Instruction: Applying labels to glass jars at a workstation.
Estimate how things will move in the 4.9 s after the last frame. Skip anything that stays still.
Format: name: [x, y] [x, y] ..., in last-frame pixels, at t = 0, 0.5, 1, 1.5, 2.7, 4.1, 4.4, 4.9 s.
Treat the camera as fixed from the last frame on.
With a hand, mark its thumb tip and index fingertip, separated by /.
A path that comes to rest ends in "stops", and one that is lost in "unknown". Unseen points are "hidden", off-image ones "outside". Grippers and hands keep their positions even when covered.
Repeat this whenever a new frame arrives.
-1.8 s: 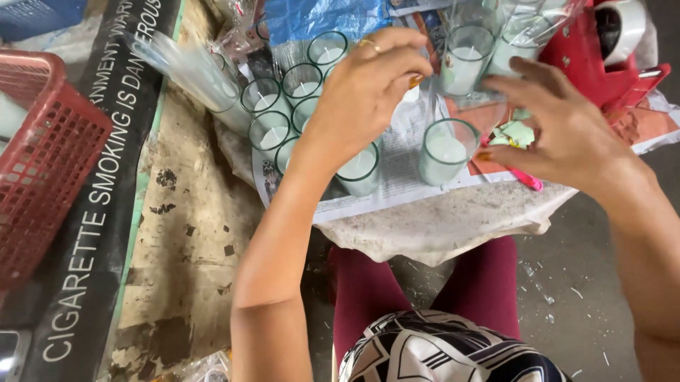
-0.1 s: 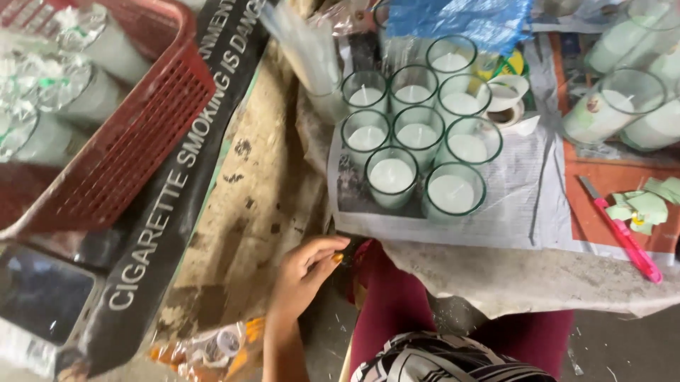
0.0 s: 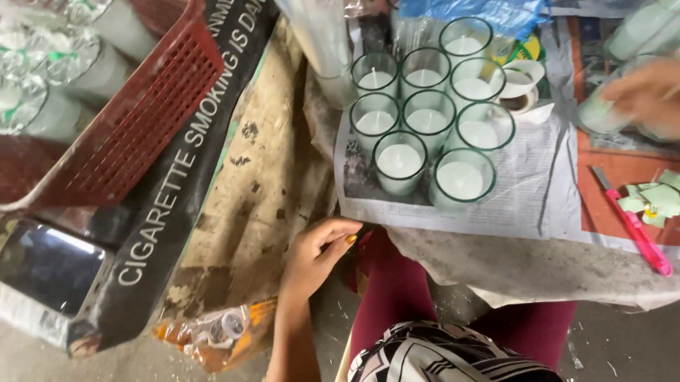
glass jar with white candle: [461, 179] [455, 183] [558, 205] [575, 209] [575, 209] [566, 200] [567, 202] [534, 194]
small green paper label: hidden hidden hidden hidden [670, 215] [576, 225] [575, 221] [545, 213]
left hand: [348, 239]/[359, 228] [420, 228]/[417, 188] [511, 235]/[518, 187] [442, 238]/[455, 218] [654, 209]/[640, 202] [559, 197]/[556, 171] [574, 233]/[565, 171] [546, 221]/[533, 169]
right hand: [599, 135]/[578, 130] [448, 214]/[472, 169] [521, 226]/[574, 200] outside/[670, 224] outside [593, 233]/[601, 234] [591, 233]/[598, 229] outside

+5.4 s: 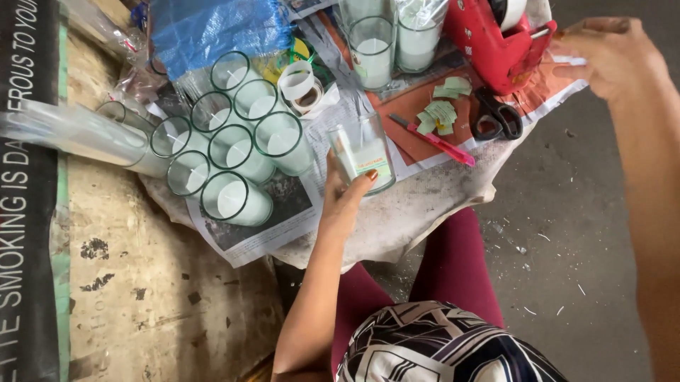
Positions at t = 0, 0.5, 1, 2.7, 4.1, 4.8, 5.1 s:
glass jar with white candle: [361, 155] [378, 152] [380, 159] [378, 142] [363, 154] stops
small green paper label: [371, 167] [388, 163] [387, 170] [413, 143] hidden hidden hidden
coiled white strip of stickers: [301, 87] [301, 87] [301, 87] [301, 87] [301, 87] [311, 75] [321, 79]
left hand: [372, 174]/[351, 138] [390, 174]/[363, 132] [390, 182]/[364, 138] [409, 171]/[344, 134] [373, 194]/[328, 147] [276, 68]/[287, 62] [309, 52]/[296, 19]
right hand: [555, 40]/[581, 26] [483, 122]/[466, 129] [408, 162]/[423, 157] [452, 165]/[443, 181] [325, 81]/[315, 80] [341, 70]/[325, 71] [337, 63]/[326, 62]

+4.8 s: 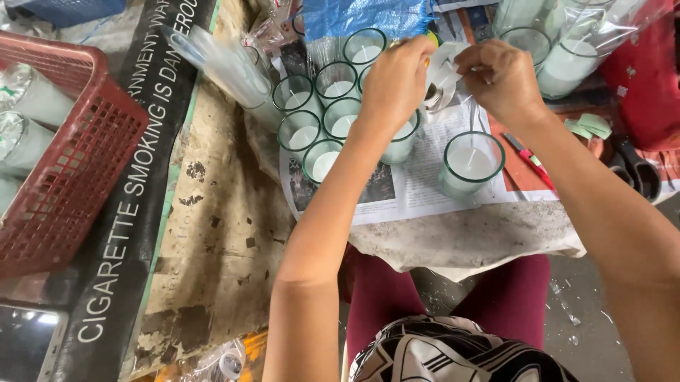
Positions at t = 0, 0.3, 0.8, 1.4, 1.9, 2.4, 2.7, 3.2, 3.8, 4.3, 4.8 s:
coiled white strip of stickers: [440, 74] [448, 81] [457, 65] [447, 82] [442, 86] [449, 76] [442, 69] [440, 67] [438, 69] [431, 91] [431, 91]
small round picture sticker: hidden hidden hidden hidden hidden hidden hidden hidden [474, 84] [550, 134] [520, 188]
left hand: [416, 59]/[429, 56] [452, 51]/[451, 16] [455, 102]/[439, 93] [414, 69]/[427, 71] [469, 92]/[465, 80] [444, 82]/[431, 77] [438, 85]/[430, 78] [449, 68]/[436, 79] [448, 52]/[433, 64] [537, 150]/[540, 136] [512, 190]/[510, 194]
right hand: [475, 78]/[459, 75] [475, 70]/[466, 66] [456, 28]/[465, 20] [492, 9]/[483, 16] [525, 80]/[517, 81] [480, 94]/[474, 86] [462, 83]/[461, 72] [459, 78]/[458, 76] [477, 84]/[479, 87] [566, 147]/[554, 142] [533, 189]/[534, 187]

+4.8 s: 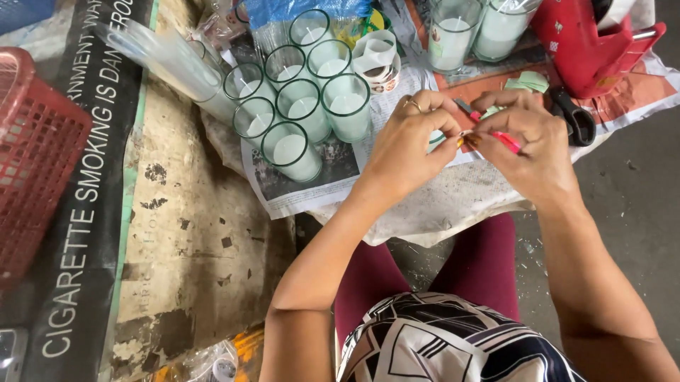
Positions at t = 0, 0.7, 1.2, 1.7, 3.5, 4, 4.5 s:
glass jar with white candle: [438, 138] [425, 133] [434, 143] [429, 143] [441, 125] stops
small round picture sticker: [465, 138] [506, 138] [446, 141] [447, 141] [444, 146] stops
left hand: [455, 138]/[453, 142] [430, 136]/[426, 105] [420, 119]/[436, 106] [417, 128]/[432, 105] unknown
right hand: [475, 135]/[475, 132] [513, 139]/[512, 140] [452, 139]/[460, 152] [445, 140]/[458, 148] [484, 142]/[497, 119] [493, 139]/[490, 133] [447, 152]/[489, 98]

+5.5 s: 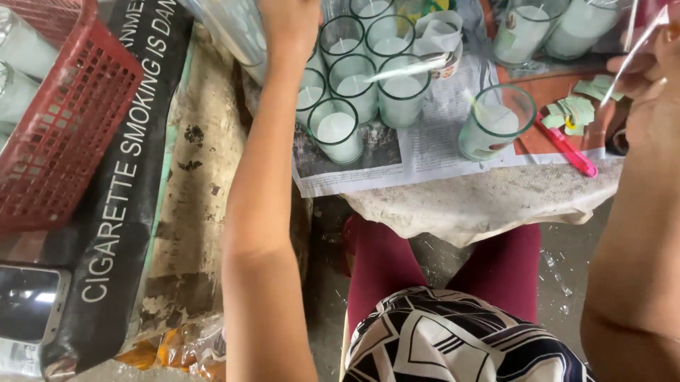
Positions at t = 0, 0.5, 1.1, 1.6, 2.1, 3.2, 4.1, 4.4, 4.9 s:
glass jar with white candle: [495, 123] [495, 123] [500, 122] [595, 165] [503, 149] [488, 163] [484, 158] stops
small round picture sticker: [496, 146] [496, 146] [499, 147] hidden hidden [476, 164] hidden hidden hidden
clear plastic wrapping sheet: [478, 58] [484, 32] [508, 85] [457, 127] [454, 131] [454, 128] [460, 111] [461, 108] [465, 107]
right hand: [656, 35]/[638, 36] outside [505, 152]/[548, 80] [583, 183]/[635, 124] [488, 168]/[484, 104] [503, 178]/[482, 139] [505, 193]/[502, 132] [500, 176]/[501, 131] outside

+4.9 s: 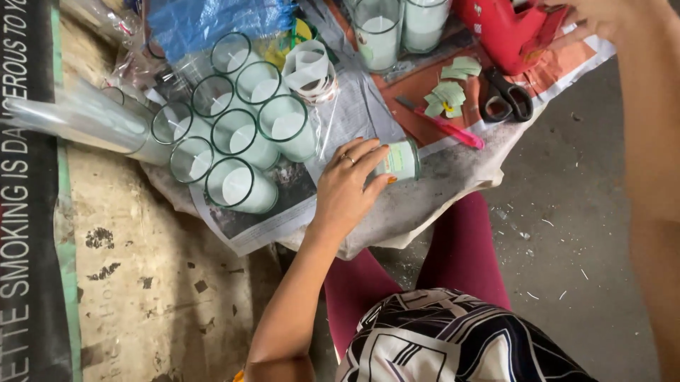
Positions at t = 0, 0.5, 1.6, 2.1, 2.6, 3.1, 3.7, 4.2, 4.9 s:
small green paper label: [396, 159] [396, 156] [394, 139] [392, 146] [394, 158] [391, 155] hidden hidden hidden
clear plastic wrapping sheet: [351, 127] [352, 125] [350, 126] [349, 124] [355, 160] [361, 145] [365, 161] [361, 166] [371, 162]
left hand: [390, 176]/[386, 150] [391, 172]/[386, 147] [383, 149]/[389, 133] [377, 163]/[378, 137] [385, 133]/[368, 141] [376, 118]/[375, 113] [399, 135]/[400, 137] [397, 153]/[400, 157] [377, 190]/[378, 146]
right hand: outside [562, 16]/[572, 11] [396, 157]/[398, 148] [385, 123]/[390, 116] [408, 188]/[394, 152] [404, 188]/[391, 150] [402, 183]/[395, 151] [405, 176]/[406, 122] [404, 146]/[398, 135]

